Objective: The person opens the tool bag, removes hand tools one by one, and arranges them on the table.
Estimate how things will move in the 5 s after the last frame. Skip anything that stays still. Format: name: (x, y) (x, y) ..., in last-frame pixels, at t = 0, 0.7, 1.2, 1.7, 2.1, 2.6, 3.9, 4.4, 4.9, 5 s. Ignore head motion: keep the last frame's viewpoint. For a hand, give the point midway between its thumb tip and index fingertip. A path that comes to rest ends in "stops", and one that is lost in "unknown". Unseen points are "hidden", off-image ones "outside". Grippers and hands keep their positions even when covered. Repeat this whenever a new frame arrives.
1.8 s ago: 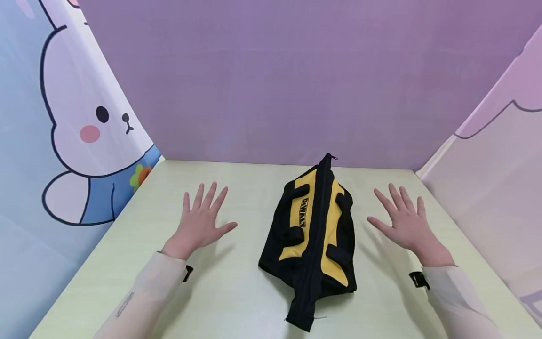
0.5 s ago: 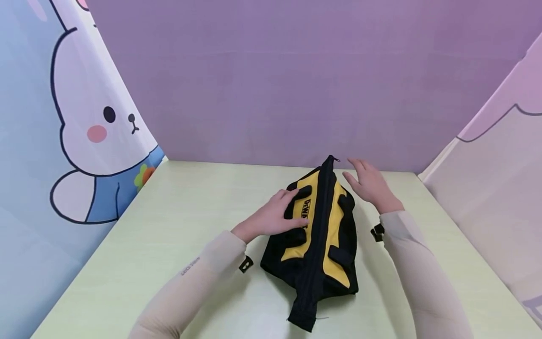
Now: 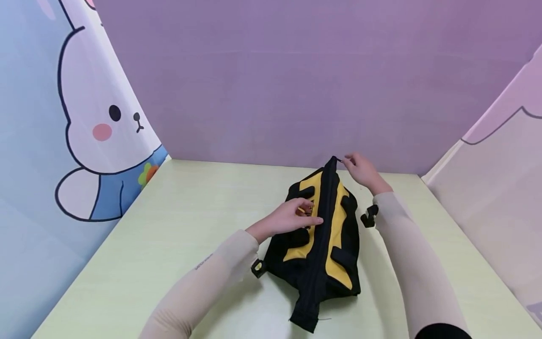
left hand: (316, 214) (318, 225) (318, 228) (318, 228) (318, 227) (320, 226) (322, 221) (321, 222) (320, 225) (320, 226)
right hand: (343, 158) (337, 160) (338, 162) (338, 163) (337, 166) (335, 174) (337, 186) (337, 192) (336, 198) (336, 199)

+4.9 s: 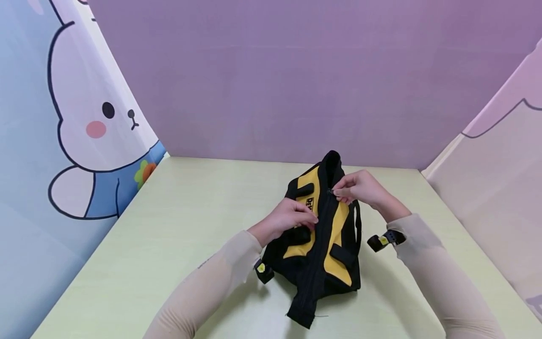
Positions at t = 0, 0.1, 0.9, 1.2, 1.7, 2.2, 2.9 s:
right hand: (333, 193) (333, 194) (326, 218) (327, 221) (328, 225) (330, 228) (326, 235)

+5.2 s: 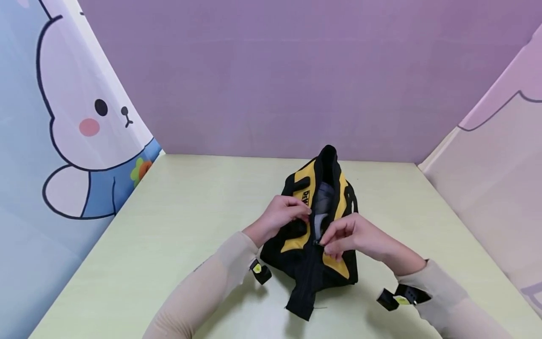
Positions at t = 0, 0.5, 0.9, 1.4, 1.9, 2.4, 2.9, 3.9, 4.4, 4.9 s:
left hand: (309, 211) (307, 210) (303, 207) (309, 210) (310, 209) (307, 208) (307, 207) (299, 205) (303, 198) (291, 206)
right hand: (323, 249) (318, 253) (316, 251) (318, 255) (319, 253) (316, 251) (310, 272) (305, 284) (323, 209) (334, 215)

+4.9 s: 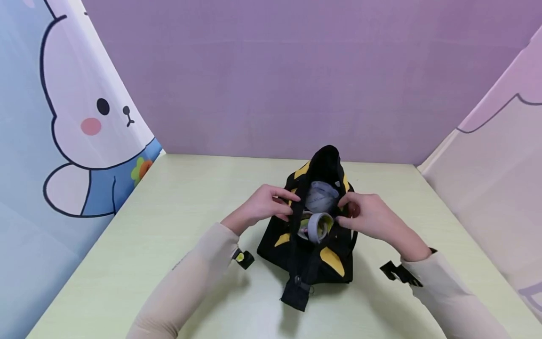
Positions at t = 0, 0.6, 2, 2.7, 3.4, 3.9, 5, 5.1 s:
left hand: (294, 206) (273, 203) (260, 209) (274, 173) (321, 141) (338, 180) (320, 212) (320, 212)
right hand: (337, 215) (354, 227) (362, 227) (362, 224) (360, 226) (359, 228) (362, 222) (362, 221)

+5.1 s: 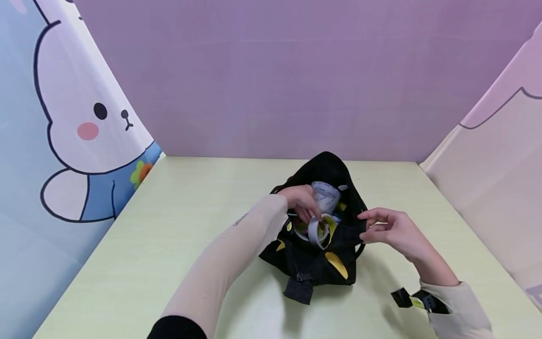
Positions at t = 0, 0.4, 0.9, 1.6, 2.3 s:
white tape roll with yellow core: (321, 231) (321, 228) (323, 224) (326, 191) (306, 160)
left hand: (318, 217) (320, 214) (321, 209) (315, 176) (288, 150)

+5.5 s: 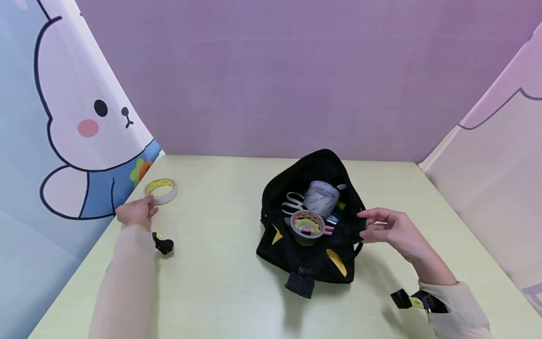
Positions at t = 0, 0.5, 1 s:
left hand: (147, 198) (141, 192) (159, 164)

